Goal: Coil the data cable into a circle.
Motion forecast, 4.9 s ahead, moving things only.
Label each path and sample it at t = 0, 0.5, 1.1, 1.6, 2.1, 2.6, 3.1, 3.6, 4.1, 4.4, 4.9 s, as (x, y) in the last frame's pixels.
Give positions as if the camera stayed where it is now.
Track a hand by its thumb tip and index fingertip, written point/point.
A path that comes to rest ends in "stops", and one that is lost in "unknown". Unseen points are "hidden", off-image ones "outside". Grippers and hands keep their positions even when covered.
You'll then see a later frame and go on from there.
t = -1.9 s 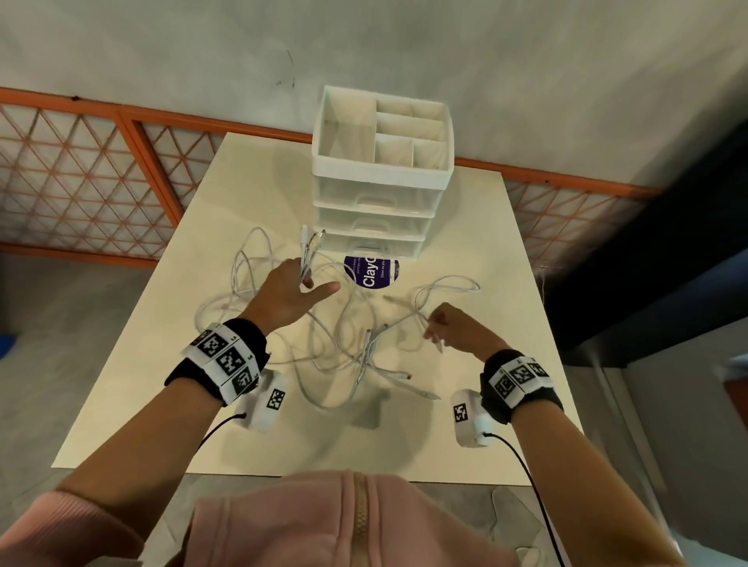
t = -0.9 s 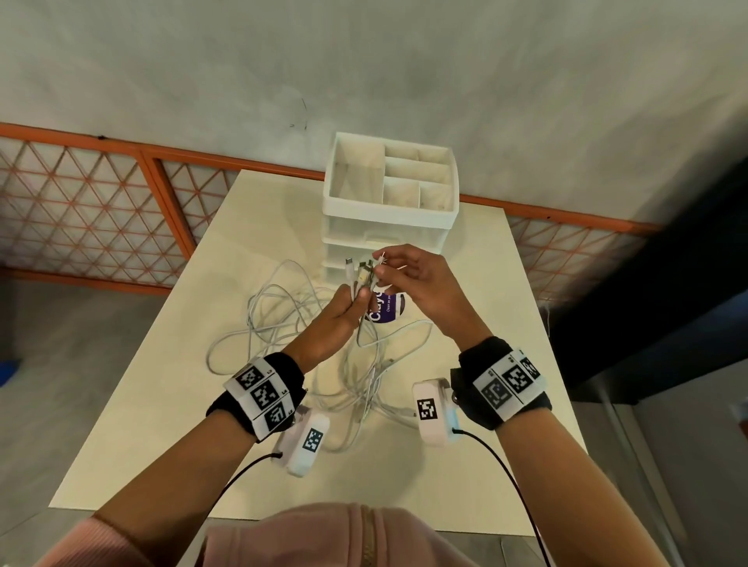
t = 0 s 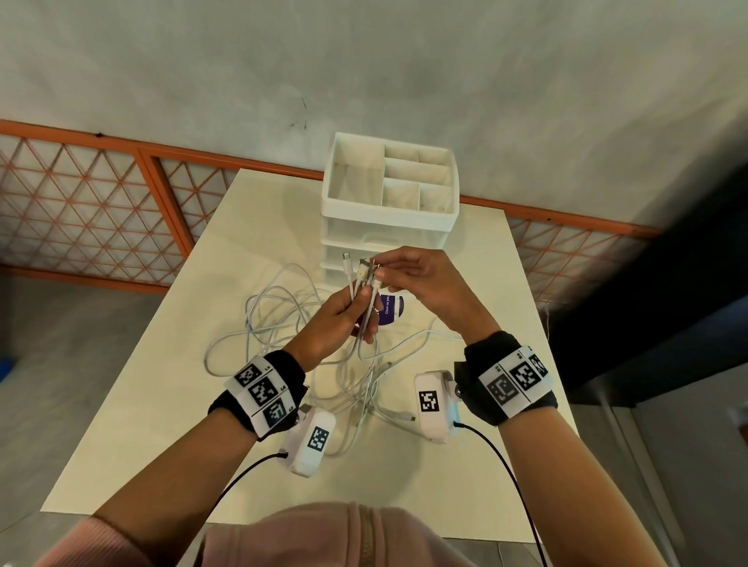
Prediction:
bundle of white data cables: (348, 360) (347, 362) (347, 361) (365, 355) (361, 333) (364, 337) (411, 267) (405, 231) (366, 357) (400, 338) (404, 335)
left hand: (369, 285)/(381, 307) (375, 288)/(379, 315) (384, 286)/(385, 304) (365, 239)/(372, 265) (290, 197)/(303, 233) (365, 286)/(341, 302) (289, 247)/(284, 256) (317, 254)/(300, 280) (336, 244)/(321, 275) (303, 242)/(312, 267) (350, 281)/(329, 277)
right hand: (377, 273)/(372, 260) (376, 264)/(379, 258) (367, 264)/(364, 254) (343, 335)/(337, 332) (373, 305)/(404, 318) (386, 302)/(405, 301) (432, 289)/(450, 302) (466, 200)/(473, 220) (350, 352)/(337, 311) (348, 304)/(364, 321) (364, 271)/(394, 302)

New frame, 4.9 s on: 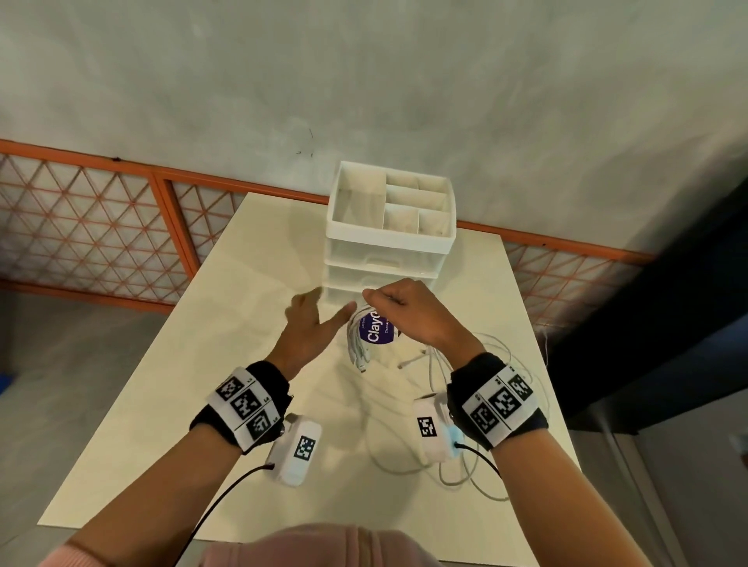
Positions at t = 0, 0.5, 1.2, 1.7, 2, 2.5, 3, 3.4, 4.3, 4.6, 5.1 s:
bundle of white data cables: (403, 351) (399, 289) (386, 285) (380, 298) (374, 313) (332, 305) (344, 315) (368, 302) (364, 316) (368, 312) (369, 304)
left hand: (352, 298)/(332, 295) (326, 243)/(323, 284) (336, 239)/(326, 276) (365, 267)/(374, 285) (370, 282)/(379, 303) (293, 228)/(306, 242) (307, 231)/(314, 255) (371, 244)/(371, 266) (356, 232)/(358, 260) (377, 254)/(382, 287) (383, 269)/(377, 305)
right hand: (365, 289)/(394, 318) (404, 282)/(428, 326) (389, 274)/(396, 312) (382, 269)/(388, 313) (370, 279)/(380, 327) (340, 314)/(323, 328) (394, 296)/(377, 291) (375, 284)/(387, 272) (386, 299)/(379, 287) (379, 315)/(373, 301) (374, 308)/(405, 288)

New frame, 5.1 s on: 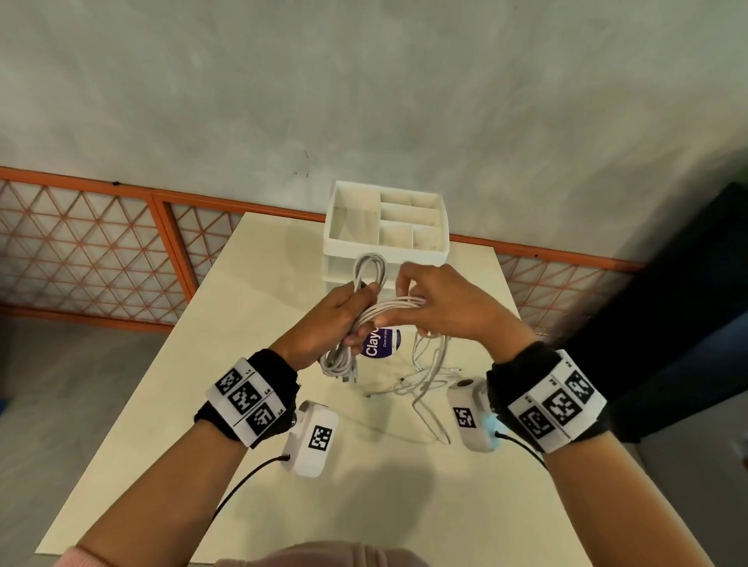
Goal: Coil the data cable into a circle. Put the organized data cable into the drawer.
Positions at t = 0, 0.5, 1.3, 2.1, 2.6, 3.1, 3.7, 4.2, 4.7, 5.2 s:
bundle of white data cables: (367, 318) (383, 325) (376, 287) (362, 308) (322, 272) (323, 290) (347, 278) (362, 317) (355, 325) (378, 332)
left hand: (379, 284)/(375, 319) (379, 284)/(385, 335) (380, 281)/(370, 309) (381, 281)/(388, 307) (317, 234)/(326, 253) (301, 231)/(312, 242) (357, 234)/(359, 264) (385, 283)/(383, 324) (381, 289)/(372, 333) (415, 320)/(395, 337)
right hand: (372, 322)/(401, 302) (385, 279)/(391, 289) (425, 261)/(415, 298) (379, 259)/(345, 304) (345, 284)/(332, 292) (349, 335)/(330, 296) (372, 291)/(362, 265) (358, 327)/(367, 254) (387, 281)/(423, 315) (371, 260)/(392, 252)

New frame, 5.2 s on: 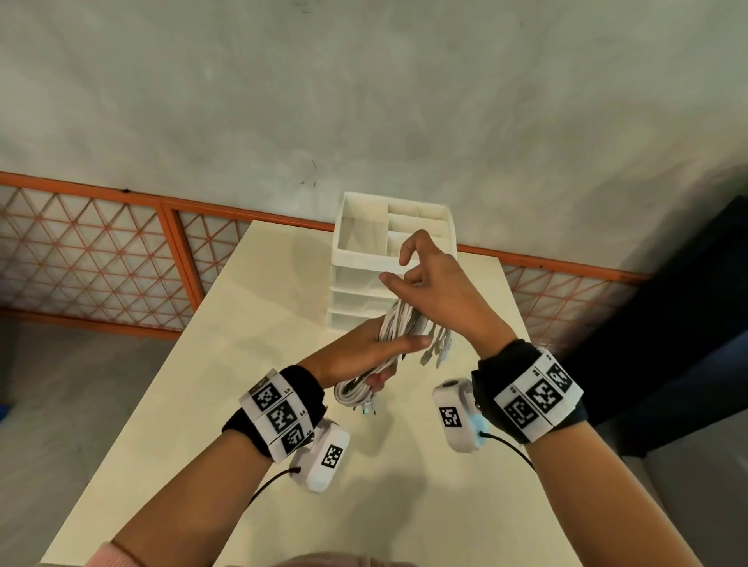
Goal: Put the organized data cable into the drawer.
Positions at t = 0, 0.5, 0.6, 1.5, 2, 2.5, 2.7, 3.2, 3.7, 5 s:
bundle of white data cables: (388, 345) (368, 327) (369, 324) (364, 312) (360, 319) (371, 315) (373, 324) (376, 334) (375, 342) (398, 355)
left hand: (425, 333)/(405, 350) (379, 309)/(372, 334) (374, 301)/(375, 332) (376, 288)/(394, 292) (376, 289)/(390, 311) (386, 292)/(402, 312) (389, 311)/(398, 307) (394, 319)/(403, 313) (378, 266)/(374, 299) (388, 283)/(376, 311)
right hand: (382, 272)/(403, 265) (423, 264)/(430, 295) (417, 276)/(411, 296) (383, 302)/(374, 304) (385, 299)/(378, 311) (352, 346)/(345, 326) (357, 359)/(349, 332) (361, 372)/(366, 361) (351, 377)/(368, 376) (378, 366)/(392, 375)

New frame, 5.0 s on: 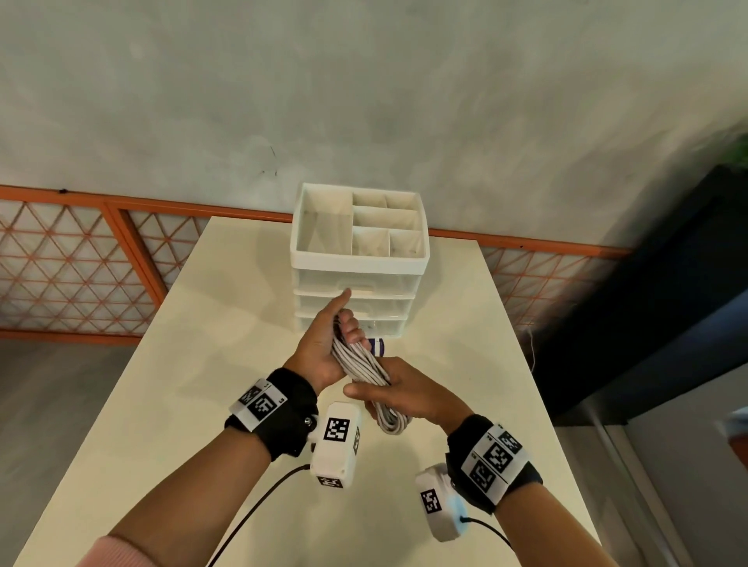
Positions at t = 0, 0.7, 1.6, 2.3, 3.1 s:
bundle of white data cables: (367, 372) (409, 382) (364, 312) stops
translucent plastic drawer: (374, 329) (374, 329) (350, 319) (339, 318) (337, 319)
left hand: (352, 290)/(339, 325) (338, 298)/(349, 312) (342, 336)/(357, 346) stops
right hand: (344, 387)/(361, 395) (397, 388)/(405, 407) (356, 326)/(368, 333) (354, 333)/(374, 341) (352, 323)/(376, 300)

